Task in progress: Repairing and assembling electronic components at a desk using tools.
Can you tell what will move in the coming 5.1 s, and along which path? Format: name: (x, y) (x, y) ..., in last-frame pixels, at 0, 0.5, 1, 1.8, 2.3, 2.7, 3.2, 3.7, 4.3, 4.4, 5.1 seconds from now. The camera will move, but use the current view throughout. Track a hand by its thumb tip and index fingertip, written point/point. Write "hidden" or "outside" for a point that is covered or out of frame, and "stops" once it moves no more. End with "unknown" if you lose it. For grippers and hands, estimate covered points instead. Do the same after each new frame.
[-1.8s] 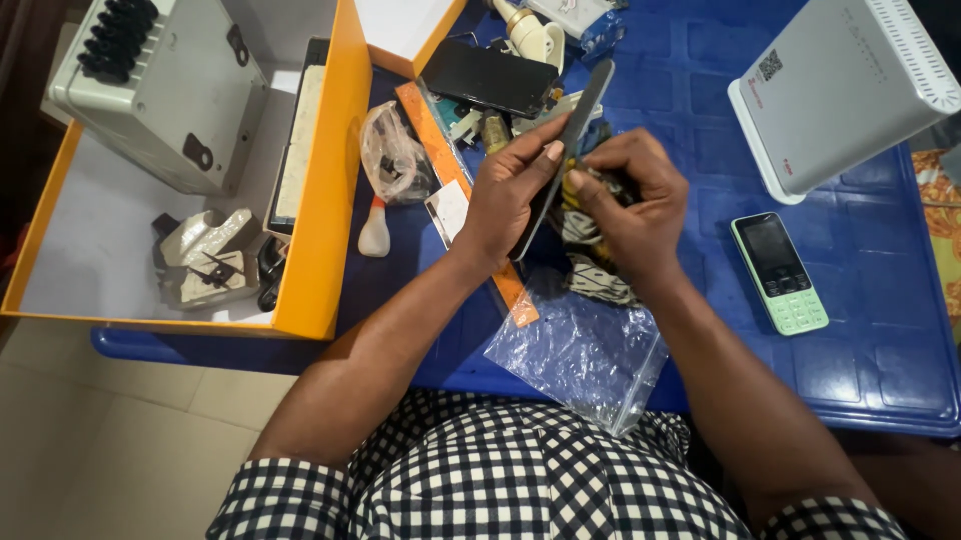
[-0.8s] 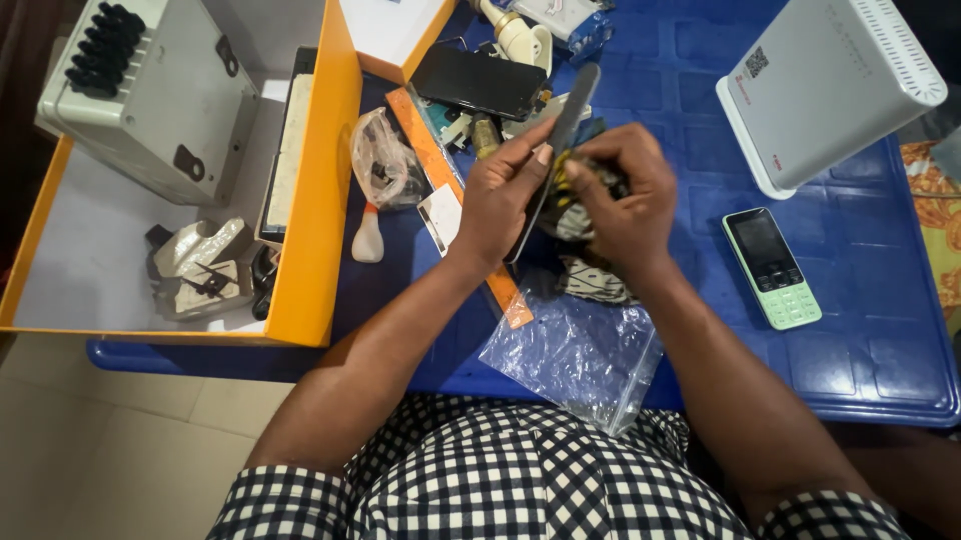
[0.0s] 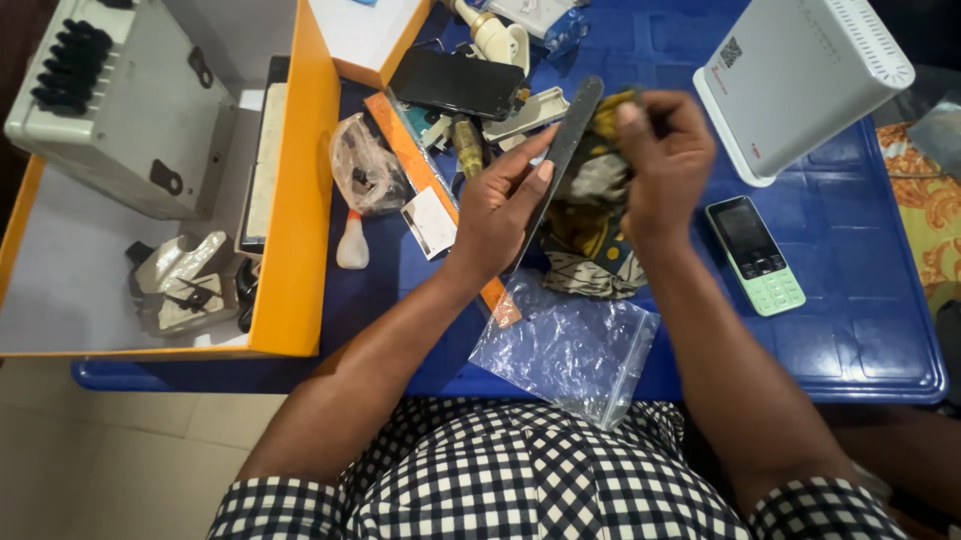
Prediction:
thin dark grey phone panel: (556, 168) (515, 146) (494, 142) (537, 152) (564, 181) (531, 159) (515, 146) (531, 155) (565, 183) (569, 190) (578, 199)
yellow and black patterned cloth: (592, 213) (552, 236) (572, 213) (574, 232) (602, 221) (569, 240) (588, 213) (568, 238) (602, 218) stops
left hand: (550, 171)/(557, 130) (509, 145)/(510, 108) (484, 134)/(491, 97) (531, 157)/(534, 115) (561, 176)/(569, 140) (521, 154)/(530, 118) (505, 141)/(512, 106) (519, 152)/(529, 118) (561, 175)/(571, 141) (565, 180)/(575, 148) (570, 195)/(585, 165)
right hand: (627, 109)/(635, 109) (512, 213)/(522, 199) (495, 249)/(501, 233) (548, 168)/(562, 163) (621, 116)/(628, 119) (529, 190)/(544, 181) (508, 243)/(519, 227) (533, 188)/(545, 177) (626, 109)/(638, 112) (651, 97)/(657, 102) (648, 98)/(643, 103)

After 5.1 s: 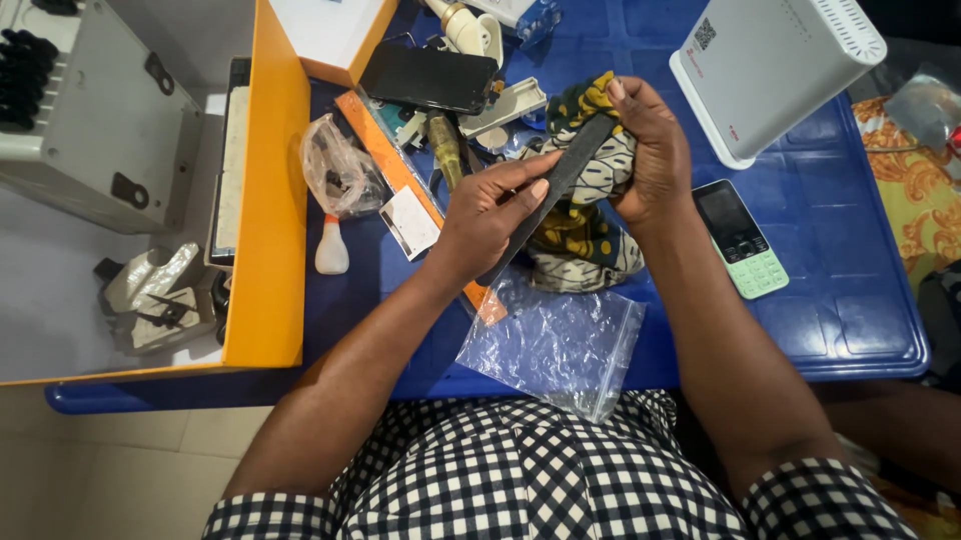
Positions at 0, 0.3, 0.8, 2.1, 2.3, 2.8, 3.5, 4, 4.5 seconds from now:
thin dark grey phone panel: (553, 192) (551, 191) (530, 171) (444, 141) (444, 140) (463, 146) (506, 160) (531, 175) (498, 152)
yellow and black patterned cloth: (583, 210) (580, 212) (577, 208) (564, 217) (562, 213) (539, 229) (544, 225) (575, 202) (544, 221)
left hand: (544, 188)/(557, 157) (542, 188)/(557, 157) (521, 165)/(534, 131) (425, 123)/(433, 95) (428, 126)/(437, 99) (453, 127)/(464, 99) (500, 147)/(513, 116) (522, 164)/(543, 133) (499, 157)/(498, 109)
right hand: (617, 85)/(612, 91) (611, 94)/(602, 89) (605, 92)/(597, 96) (461, 270)/(462, 245) (465, 264)/(461, 238) (492, 211)/(506, 192) (520, 156)/(535, 149) (618, 77)/(633, 72) (530, 156)/(541, 142)

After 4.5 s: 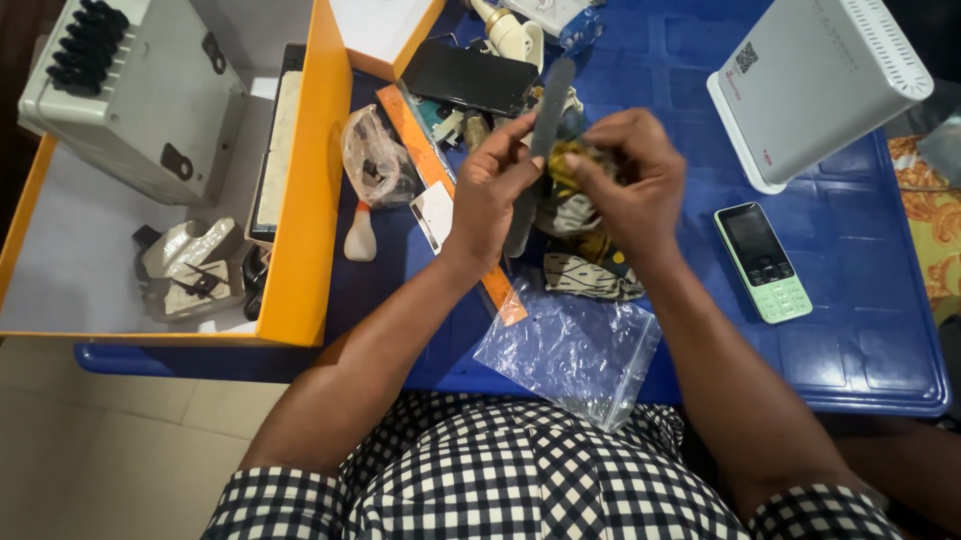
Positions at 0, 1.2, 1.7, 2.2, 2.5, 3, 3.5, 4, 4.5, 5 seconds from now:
thin dark grey phone panel: (539, 154) (559, 169) (573, 178) (576, 178) (574, 177) (573, 176) (583, 182) (580, 180) (576, 180) (588, 179)
yellow and black patterned cloth: (580, 225) (600, 211) (590, 229) stops
left hand: (540, 160)/(543, 112) (557, 182)/(566, 130) (559, 188)/(586, 147) (577, 193)/(592, 170) (573, 185)/(580, 212) (577, 191)/(576, 219) (584, 197)/(589, 215) (583, 197)/(589, 199) (582, 196)/(585, 194) (563, 181)/(576, 217)
right hand: (572, 161)/(584, 147) (635, 119)/(643, 108) (597, 151)/(583, 130) (583, 161)/(591, 148) (589, 155)/(588, 147) (587, 156)/(586, 150) (620, 137)/(610, 137) (611, 146)/(605, 138) (583, 167)/(587, 157) (618, 146)/(610, 144)

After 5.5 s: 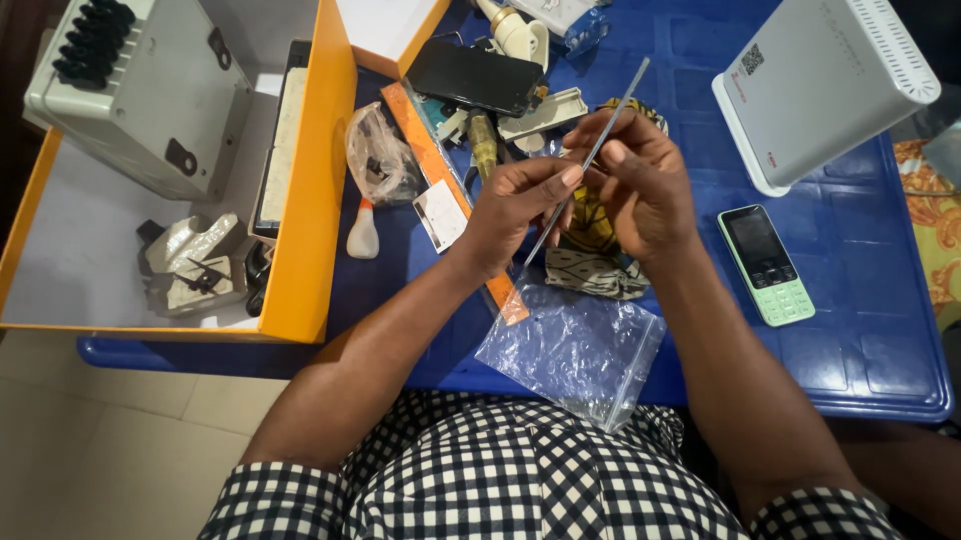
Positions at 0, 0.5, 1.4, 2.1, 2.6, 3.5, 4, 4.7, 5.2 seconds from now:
thin dark grey phone panel: (586, 165) (605, 145) (609, 136) (613, 122) (620, 116) (626, 109) (626, 111) (631, 103) (601, 92)
left hand: (569, 171)/(591, 179) (568, 168)/(582, 180) (579, 183)/(577, 178) (576, 185)/(558, 196) (579, 186)/(568, 197) (578, 191)/(550, 208) (582, 194)/(560, 201) (571, 184)/(580, 220) (591, 204)/(571, 228)
right hand: (613, 150)/(598, 129) (621, 132)/(609, 125) (597, 148)/(597, 145) (596, 149)/(583, 146) (598, 147)/(586, 148) (598, 170)/(585, 158) (599, 166)/(582, 158) (608, 162)/(586, 159) (579, 157)/(565, 161)

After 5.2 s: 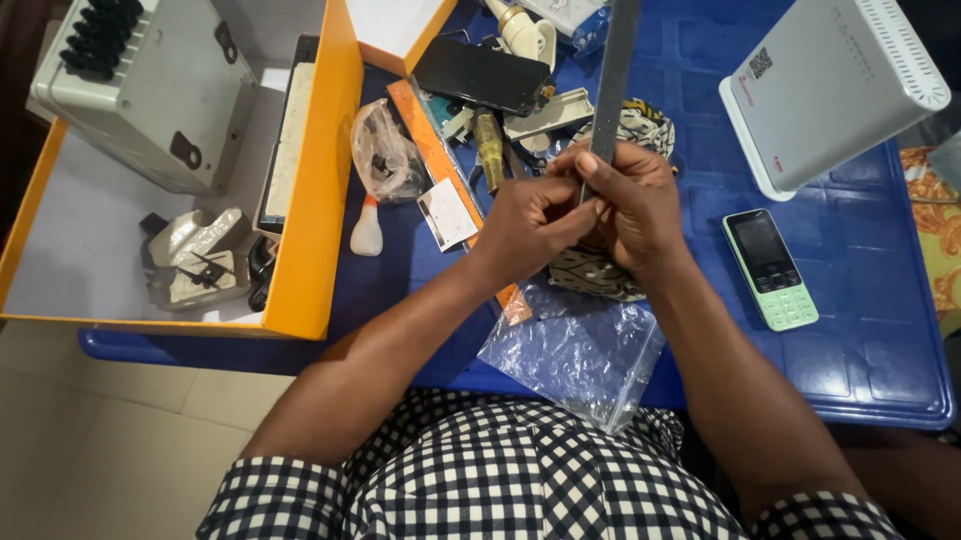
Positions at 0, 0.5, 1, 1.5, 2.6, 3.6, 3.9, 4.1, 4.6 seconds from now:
thin dark grey phone panel: (611, 93) (627, 93) (653, 119) (557, 173) (232, 113) hidden hidden hidden hidden
small clear bag with blue top: hidden hidden hidden hidden hidden hidden hidden (504, 213) (581, 172)
left hand: (598, 205)/(577, 229) (597, 203)/(561, 223) (599, 210)/(572, 219) (503, 246)/(482, 258) (208, 233)/(209, 189) (258, 243)/(254, 225) (253, 209)/(266, 167) (338, 172)/(333, 107) (577, 134)/(586, 113)
right hand: (587, 158)/(573, 161) (599, 153)/(580, 174) (686, 111)/(666, 116) (617, 121)/(614, 118) (243, 34)/(219, 20) (248, 82)/(246, 72) (394, 93)/(386, 75) (525, 145)/(521, 128) (587, 160)/(596, 144)

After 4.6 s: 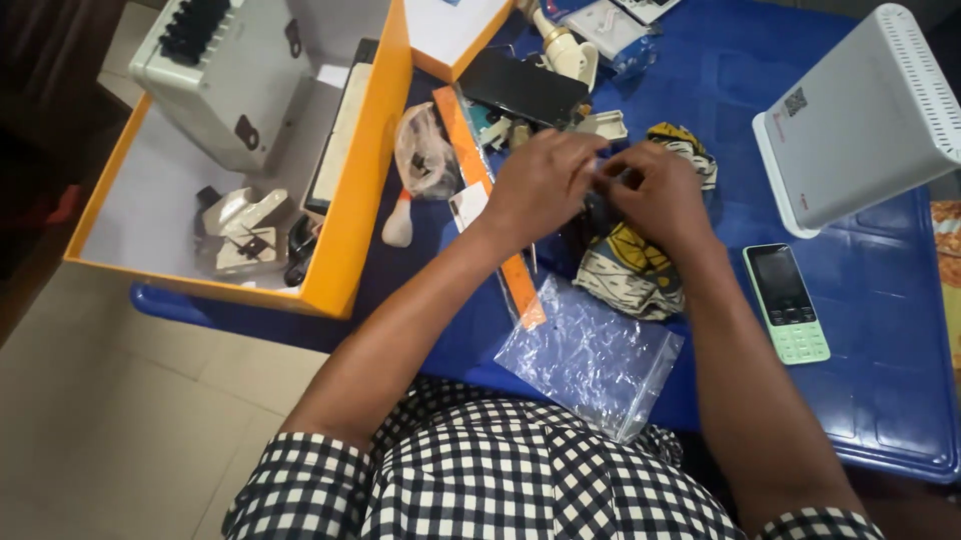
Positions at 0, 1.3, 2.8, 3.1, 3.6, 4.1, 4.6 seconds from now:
orange strip in clear labelled sleeve: (483, 195) (483, 195) (517, 169) (539, 161) (549, 164) (528, 162) (528, 162)
empty clear zip bag: (590, 355) (590, 355) (610, 361) (658, 341) stops
crumpled plastic bag of small parts: (425, 152) (425, 152) (415, 168) (447, 188) (502, 223) (540, 237) (539, 253)
small clear bag with blue top: (592, 202) (571, 179) (597, 170) stops
left hand: (592, 160)/(601, 140) (567, 152)/(570, 124) (471, 134)/(443, 118) (465, 134)/(451, 120) (515, 161)/(544, 123) (540, 165)/(514, 161) (532, 212)/(514, 205)
right hand: (601, 184)/(610, 169) (602, 191)/(608, 149) (535, 265)/(517, 251) (580, 238)/(553, 232) (561, 235)/(554, 217) (561, 251)/(562, 228) (537, 250)/(563, 244)

